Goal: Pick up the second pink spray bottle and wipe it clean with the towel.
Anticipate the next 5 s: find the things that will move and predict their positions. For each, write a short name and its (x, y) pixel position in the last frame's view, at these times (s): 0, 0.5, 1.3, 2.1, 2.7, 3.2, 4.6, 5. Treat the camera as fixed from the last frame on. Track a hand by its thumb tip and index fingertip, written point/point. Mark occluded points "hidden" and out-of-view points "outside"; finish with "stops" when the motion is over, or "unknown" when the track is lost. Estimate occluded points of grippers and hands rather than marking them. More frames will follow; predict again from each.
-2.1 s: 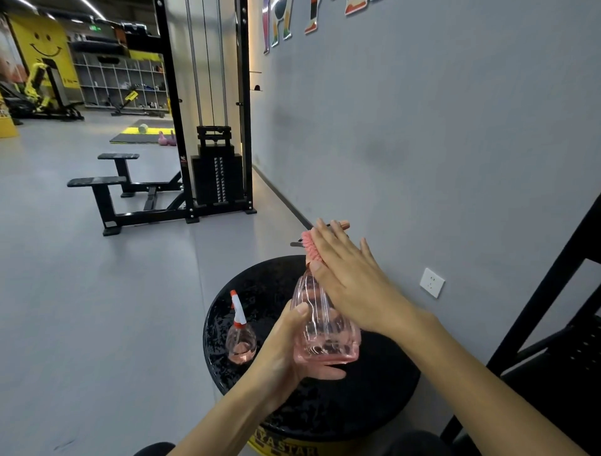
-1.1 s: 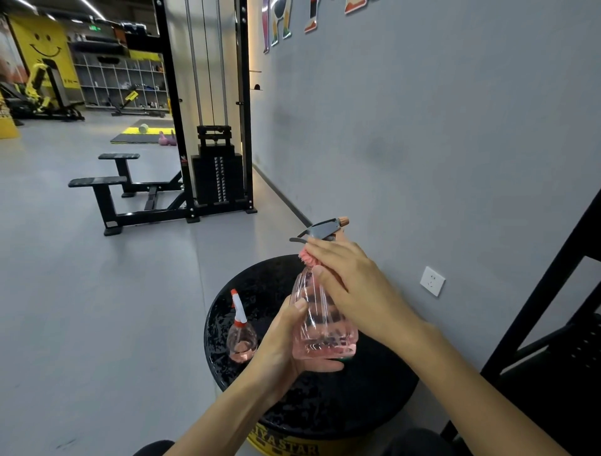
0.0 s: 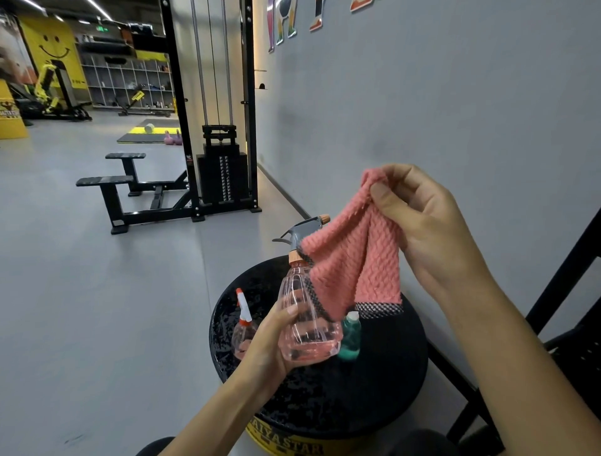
pink spray bottle with grey and peach trigger: (302, 308) (305, 307) (316, 315) (310, 310) (306, 329) (299, 322) (303, 317) (302, 312)
pink towel with checkered trim: (357, 254) (350, 300) (346, 281) (375, 288) (342, 291) (328, 306) (316, 297) (317, 303)
left hand: (310, 307)/(314, 290) (305, 314)/(325, 304) (314, 322)/(339, 316) (307, 310)/(323, 299) (300, 323)/(333, 299) (307, 312)/(324, 300) (294, 291)/(327, 293) (303, 293)/(329, 301)
right hand: (375, 186)/(371, 179) (359, 250)/(367, 248) (336, 256)/(364, 247) (376, 236)/(376, 232) (344, 223)/(347, 226) (323, 266)/(335, 252) (313, 311)/(318, 259) (313, 324)/(320, 269)

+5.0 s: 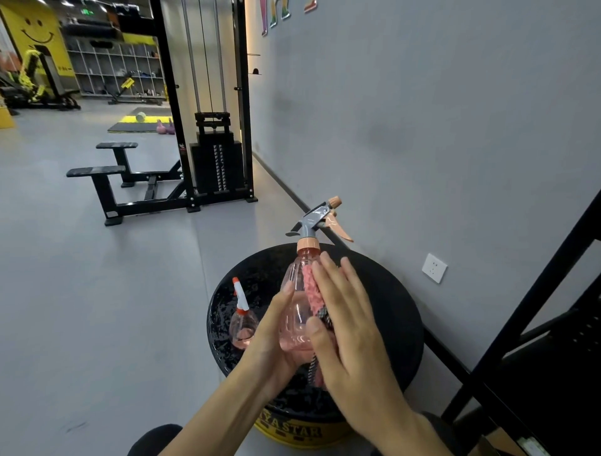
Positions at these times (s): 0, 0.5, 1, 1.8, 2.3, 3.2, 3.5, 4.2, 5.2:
pink spray bottle with grey and peach trigger: (299, 299) (303, 300) (300, 301) (298, 286) (299, 300) (308, 303) (316, 305) (322, 324) (320, 321)
pink towel with checkered trim: (314, 290) (320, 274) (313, 259) (317, 307) (318, 272) (327, 293) (327, 227) (290, 235) (293, 244)
left hand: (298, 280)/(325, 287) (299, 286)/(333, 293) (300, 281)/(336, 295) (294, 269)/(322, 281) (296, 275)/(332, 289) (304, 282)/(329, 301) (299, 281)/(334, 299) (305, 284)/(340, 301) (305, 280)/(341, 297)
right hand: (309, 310)/(316, 255) (315, 294)/(326, 238) (309, 276)/(321, 225) (304, 319)/(329, 260) (310, 290)/(324, 238) (324, 304)/(332, 258) (333, 237)/(332, 203) (297, 250)/(292, 204) (298, 259)/(292, 217)

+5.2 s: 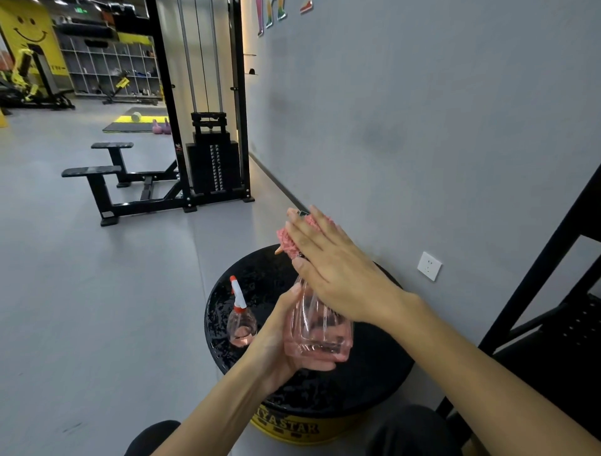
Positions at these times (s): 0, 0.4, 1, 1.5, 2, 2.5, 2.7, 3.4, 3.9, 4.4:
pink towel with checkered trim: (289, 241) (295, 238) (300, 245) (302, 233) (305, 245) (295, 233) (294, 230) (291, 245) (294, 244) (291, 250)
left hand: (302, 275)/(337, 292) (299, 280)/(335, 296) (297, 276)/(336, 293) (299, 277)/(336, 294) (302, 279)/(333, 289) (317, 291)/(346, 299) (316, 291)/(348, 299) (326, 314)/(350, 305) (327, 320)/(351, 304) (326, 313)/(349, 302)
right hand: (295, 255)/(288, 215) (297, 254)/(292, 213) (302, 264)/(300, 217) (302, 249)/(303, 207) (308, 257)/(305, 215) (300, 242)/(297, 203) (295, 237)/(291, 200) (292, 256)/(276, 225) (295, 263)/(280, 229) (291, 263)/(275, 234)

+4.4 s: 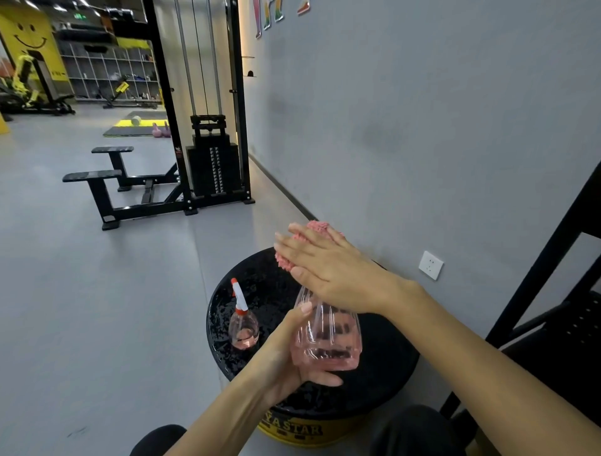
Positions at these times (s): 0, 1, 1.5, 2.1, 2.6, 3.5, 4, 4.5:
pink spray bottle with grey and peach trigger: (326, 320) (323, 312) (321, 308) (313, 303) (313, 306) (298, 315) stops
pink towel with checkered trim: (291, 252) (307, 242) (322, 258) (361, 258) (331, 278) (301, 283) (300, 276) (302, 274)
left hand: (326, 314)/(349, 303) (325, 314)/(351, 307) (320, 310)/(346, 307) (310, 308)/(335, 296) (303, 298)/(331, 295) (290, 283)/(327, 293) (287, 285)/(323, 292) (284, 285)/(323, 297)
right hand: (291, 265)/(274, 236) (312, 252)/(305, 219) (318, 270)/(311, 239) (385, 230)/(387, 216) (330, 273)/(334, 248) (313, 292)/(312, 245) (312, 281)/(312, 236) (316, 282)/(316, 236)

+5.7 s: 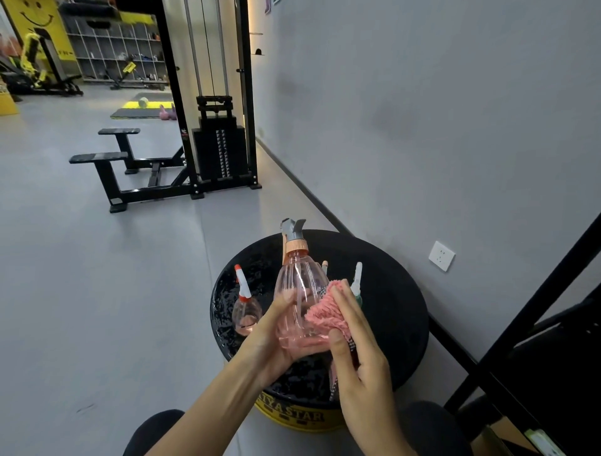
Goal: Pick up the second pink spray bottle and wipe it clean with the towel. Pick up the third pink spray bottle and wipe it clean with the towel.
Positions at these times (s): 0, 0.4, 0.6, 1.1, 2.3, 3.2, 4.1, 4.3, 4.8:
pink spray bottle with grey and peach trigger: (300, 290) (295, 307) (291, 310) (287, 311) (282, 301) stops
pink spray bottle with grey and peach trigger: (325, 269) (325, 269) (325, 269) (325, 269) (325, 269) (354, 272) (352, 240) (347, 240) (323, 230)
pink towel with checkered trim: (330, 312) (336, 360) (342, 357) (338, 340) (353, 331) (362, 327) (376, 301) (381, 261) (334, 238)
left hand: (307, 305)/(326, 295) (310, 321)/(304, 307) (303, 329)/(294, 308) (294, 331)/(284, 305) (291, 321)/(284, 307) (333, 330)/(315, 302) (329, 283)/(323, 273) (340, 262)/(335, 254) (303, 228)/(346, 241)
right hand: (329, 327)/(335, 280) (347, 331)/(331, 314) (356, 326)/(336, 320) (351, 317)/(332, 316) (366, 312)/(349, 305) (378, 310)/(359, 302) (395, 287)/(376, 275) (401, 240)/(388, 231) (342, 253)/(343, 213)

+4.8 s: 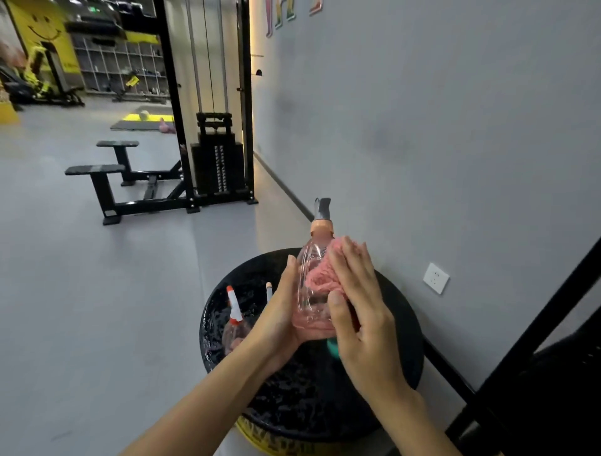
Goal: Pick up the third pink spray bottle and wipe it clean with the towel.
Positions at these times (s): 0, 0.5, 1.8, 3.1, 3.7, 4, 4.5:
pink spray bottle with grey and peach trigger: (314, 277) (311, 293) (307, 279) (301, 275) (305, 277) (299, 303) (303, 308)
pink towel with checkered trim: (327, 271) (313, 260) (315, 273) (293, 302) (300, 302) (305, 271) (308, 259)
left hand: (296, 257)/(339, 271) (298, 266)/(341, 278) (289, 255)/(331, 268) (290, 273)/(335, 282) (292, 278)/(335, 286) (291, 274)/(335, 281) (294, 280)/(340, 294)
right hand: (335, 286)/(336, 245) (325, 261)/(319, 225) (323, 287)/(329, 237) (286, 323)/(298, 264) (293, 321)/(306, 260) (302, 282)/(314, 229) (310, 267)/(318, 219)

